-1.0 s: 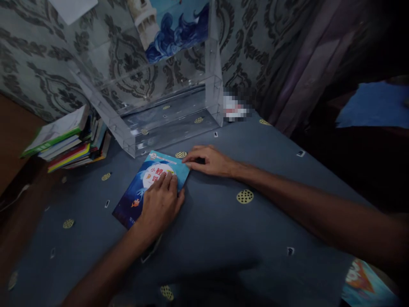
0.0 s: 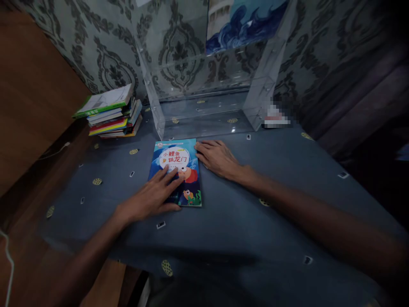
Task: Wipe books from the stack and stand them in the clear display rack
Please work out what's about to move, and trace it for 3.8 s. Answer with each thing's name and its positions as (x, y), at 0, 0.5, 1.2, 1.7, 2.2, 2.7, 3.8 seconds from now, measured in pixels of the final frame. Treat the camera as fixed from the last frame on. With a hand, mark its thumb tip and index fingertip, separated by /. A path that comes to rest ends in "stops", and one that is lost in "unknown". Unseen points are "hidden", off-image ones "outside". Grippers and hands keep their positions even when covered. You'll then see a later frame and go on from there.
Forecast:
blue picture book with red carp cover: (174, 171) (175, 168) (175, 167) (173, 170) (172, 170) (174, 168) (185, 140)
left hand: (179, 208)/(186, 178) (178, 201)/(182, 184) (178, 203)/(183, 186) (159, 162)/(156, 150) (156, 157)/(154, 152) (152, 154)/(149, 144) (166, 149)/(165, 131)
right hand: (196, 154)/(193, 151) (195, 160)/(188, 157) (185, 200)/(179, 166) (186, 207)/(181, 165) (186, 189)/(183, 161) (196, 158)/(196, 151) (216, 152)/(207, 151)

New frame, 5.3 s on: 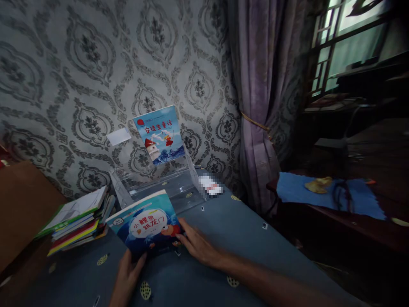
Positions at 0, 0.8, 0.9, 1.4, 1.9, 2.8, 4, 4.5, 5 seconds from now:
blue picture book with red carp cover: (148, 227) (171, 182) (170, 169) (158, 132) (164, 141) (168, 152) stops
left hand: (147, 250)/(143, 244) (159, 195)/(158, 193) (157, 182)/(157, 180) (146, 147)/(142, 142) (152, 157)/(150, 150) (155, 161)/(153, 162) (155, 165)/(152, 165) (113, 194)/(110, 191) (98, 210)/(89, 203)
right hand: (177, 235)/(170, 222) (190, 184)/(187, 183) (189, 171)/(187, 170) (181, 137)/(181, 138) (182, 145)/(182, 144) (186, 149)/(182, 145) (188, 154)/(184, 147) (194, 184)/(190, 176) (181, 244)/(175, 244)

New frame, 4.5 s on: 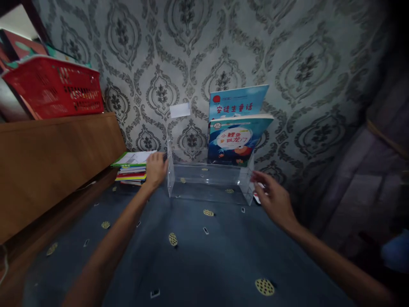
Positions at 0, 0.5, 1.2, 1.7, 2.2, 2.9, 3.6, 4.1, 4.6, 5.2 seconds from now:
thin white booklet: (137, 158) (137, 158) (138, 157) (141, 157) (141, 157) (140, 159) (147, 205) (146, 216) (152, 215) (215, 237)
left hand: (168, 159)/(165, 155) (150, 166)/(145, 158) (151, 162)/(149, 163) (149, 163)/(146, 161) (146, 163)/(147, 163) (151, 167)/(147, 164) (160, 215)/(156, 220) (141, 203)/(139, 198) (146, 207)/(139, 203) (197, 228)/(187, 219)
right hand: (253, 182)/(249, 173) (216, 227)/(208, 223) (217, 227)/(210, 228) (216, 229)/(209, 228) (216, 228)/(209, 228) (216, 229)/(209, 228) (218, 229)/(210, 230) (226, 242)/(215, 238) (216, 244)/(205, 238) (219, 244)/(208, 241)

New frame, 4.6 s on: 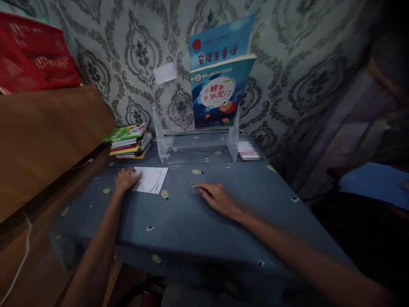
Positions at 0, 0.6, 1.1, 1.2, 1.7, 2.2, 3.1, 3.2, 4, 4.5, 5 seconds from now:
thin white booklet: (147, 179) (198, 184) (208, 188) (208, 189) (210, 190) (210, 190) (207, 189) (208, 190) (207, 183) (203, 187) (205, 181)
left hand: (141, 173)/(135, 171) (186, 182)/(178, 178) (192, 183)/(197, 178) (193, 182)/(196, 180) (188, 178)/(191, 173) (181, 172)/(185, 165) (182, 174)/(186, 169) (186, 177)/(190, 173) (220, 215)/(224, 217) (198, 196)/(201, 193) (207, 190)/(203, 180)
right hand: (200, 190)/(191, 187) (202, 189)/(194, 189) (197, 188)/(193, 179) (201, 188)/(200, 176) (218, 186)/(217, 174) (194, 183)/(188, 176) (221, 183)/(213, 176) (226, 180)/(217, 175) (231, 189)/(226, 188) (220, 206)/(214, 206) (204, 179)/(197, 175)

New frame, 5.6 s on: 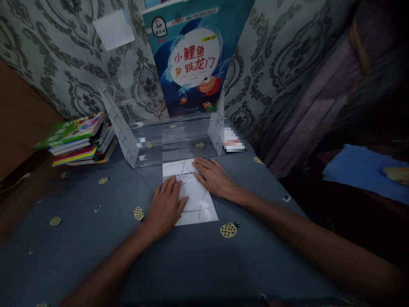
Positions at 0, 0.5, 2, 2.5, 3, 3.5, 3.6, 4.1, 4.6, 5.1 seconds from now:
thin white booklet: (187, 190) (187, 190) (183, 190) (198, 185) (199, 192) (193, 194) stops
left hand: (186, 197)/(182, 182) (170, 187)/(171, 175) (172, 191)/(174, 176) (187, 220)/(195, 190) (189, 217)/(189, 195) (189, 211)/(186, 189) (189, 208)/(186, 188) (190, 205)/(186, 191) (179, 188)/(179, 176) (166, 211)/(177, 203)
right hand: (196, 173)/(191, 165) (195, 174)/(191, 165) (197, 207)/(192, 190) (213, 185)/(191, 173) (210, 181)/(210, 170) (207, 190)/(206, 182) (206, 188)/(206, 183) (167, 182)/(162, 175) (198, 173)/(191, 165) (197, 173)/(190, 166)

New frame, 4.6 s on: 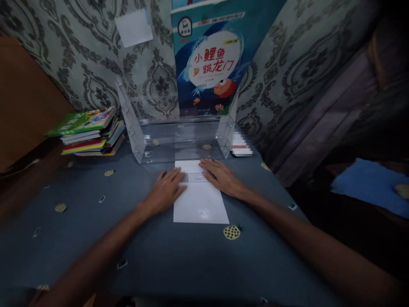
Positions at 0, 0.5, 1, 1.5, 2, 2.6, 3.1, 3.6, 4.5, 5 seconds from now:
thin white booklet: (198, 190) (198, 191) (198, 191) (198, 191) (199, 192) (182, 190) (178, 173) (184, 165) (204, 50) (209, 45)
left hand: (184, 186)/(185, 175) (170, 207)/(182, 201) (170, 226)/(183, 218) (170, 227)/(183, 220) (181, 207)/(186, 203) (188, 193)/(187, 184) (163, 188)/(170, 175) (168, 181)/(174, 171) unknown
right hand: (204, 174)/(197, 166) (203, 173)/(196, 166) (216, 196)/(207, 184) (183, 258)/(171, 237) (216, 186)/(217, 184) (193, 188)/(183, 190) (199, 177)/(196, 171) (203, 173)/(208, 179) (228, 71)/(230, 73) (230, 68)/(231, 72)

